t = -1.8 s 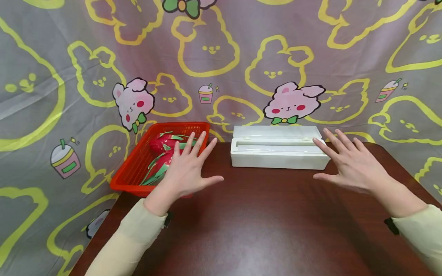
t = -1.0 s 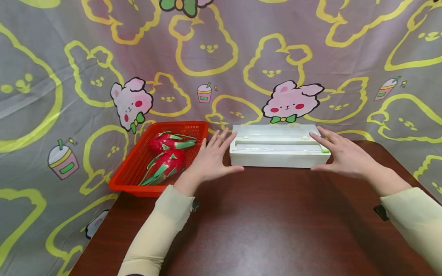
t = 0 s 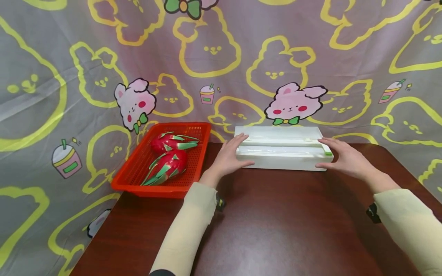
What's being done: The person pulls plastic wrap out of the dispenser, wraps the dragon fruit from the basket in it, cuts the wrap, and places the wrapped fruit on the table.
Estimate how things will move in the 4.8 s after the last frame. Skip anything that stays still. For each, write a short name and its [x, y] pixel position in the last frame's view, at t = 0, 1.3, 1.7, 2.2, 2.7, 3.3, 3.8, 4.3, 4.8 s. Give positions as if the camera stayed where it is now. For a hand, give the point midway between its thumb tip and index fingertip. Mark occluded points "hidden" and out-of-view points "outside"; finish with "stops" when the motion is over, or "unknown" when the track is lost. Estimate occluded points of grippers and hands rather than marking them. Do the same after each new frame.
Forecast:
clear plastic wrap sheet: [282, 150] [282, 150] [282, 150] [279, 149] [279, 149] [279, 148] [279, 146] [280, 143] [281, 141]
left hand: [251, 149] [247, 150] [245, 147] [243, 144] [243, 146] [243, 144] [244, 142] [243, 137] [245, 130]
right hand: [319, 154] [313, 153] [315, 150] [314, 150] [314, 148] [315, 144] [315, 141] [318, 137] [320, 130]

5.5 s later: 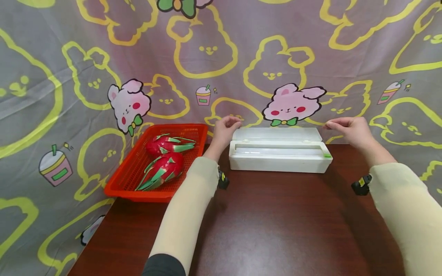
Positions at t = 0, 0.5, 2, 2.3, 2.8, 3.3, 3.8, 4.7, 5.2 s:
clear plastic wrap sheet: [281, 138] [282, 135] [286, 126] [286, 123] [287, 118] [287, 114] [289, 108] [291, 99] [291, 95]
left hand: [241, 122] [240, 117] [240, 100] [241, 94] [240, 85] [239, 76] [240, 64] [236, 47] [236, 38]
right hand: [327, 124] [327, 116] [339, 96] [342, 91] [346, 81] [351, 71] [358, 60] [370, 35] [376, 24]

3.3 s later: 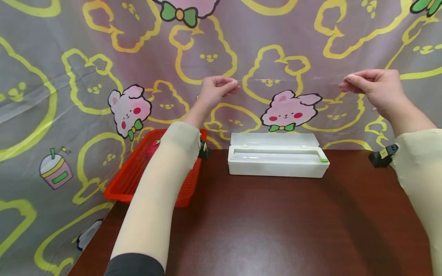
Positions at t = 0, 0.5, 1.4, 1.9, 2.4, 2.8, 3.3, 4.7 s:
clear plastic wrap sheet: [285, 119] [286, 113] [288, 104] [289, 100] [289, 101] [291, 111] [288, 126] [289, 183]
left hand: [238, 82] [239, 71] [236, 54] [235, 46] [233, 49] [230, 69] [234, 96] [241, 190]
right hand: [345, 78] [351, 67] [361, 45] [366, 35] [372, 36] [370, 59] [365, 88] [351, 186]

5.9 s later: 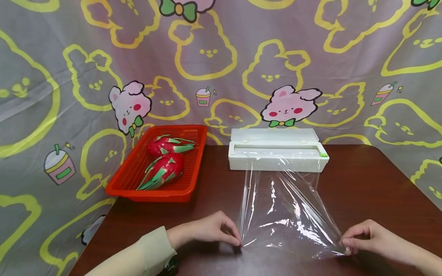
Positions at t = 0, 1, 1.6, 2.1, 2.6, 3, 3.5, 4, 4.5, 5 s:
left hand: [239, 246] [237, 253] [236, 253] [236, 252] [241, 225] [244, 210] [241, 215] [238, 215] [236, 209] [217, 187]
right hand: [346, 246] [343, 260] [346, 268] [348, 266] [335, 229] [317, 207] [319, 216] [322, 219] stops

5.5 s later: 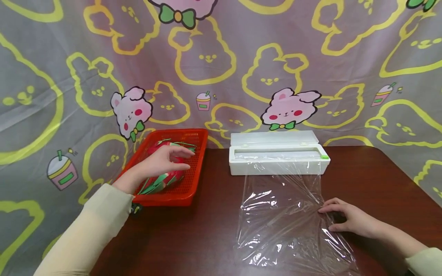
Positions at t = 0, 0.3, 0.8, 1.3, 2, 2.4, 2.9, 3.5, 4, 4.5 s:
left hand: [191, 162] [182, 154] [172, 151] [172, 156] [174, 161] [177, 163] [179, 163] [180, 167] stops

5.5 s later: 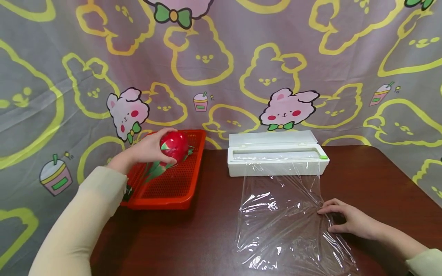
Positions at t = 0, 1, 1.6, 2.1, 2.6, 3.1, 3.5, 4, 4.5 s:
red dragon fruit with green tips: [168, 150] [228, 149] [250, 166] [271, 181] [289, 196] [292, 208] [294, 212] stops
left hand: [176, 146] [236, 147] [258, 167] [280, 182] [300, 195] [304, 207] [307, 213] [307, 216] [280, 200]

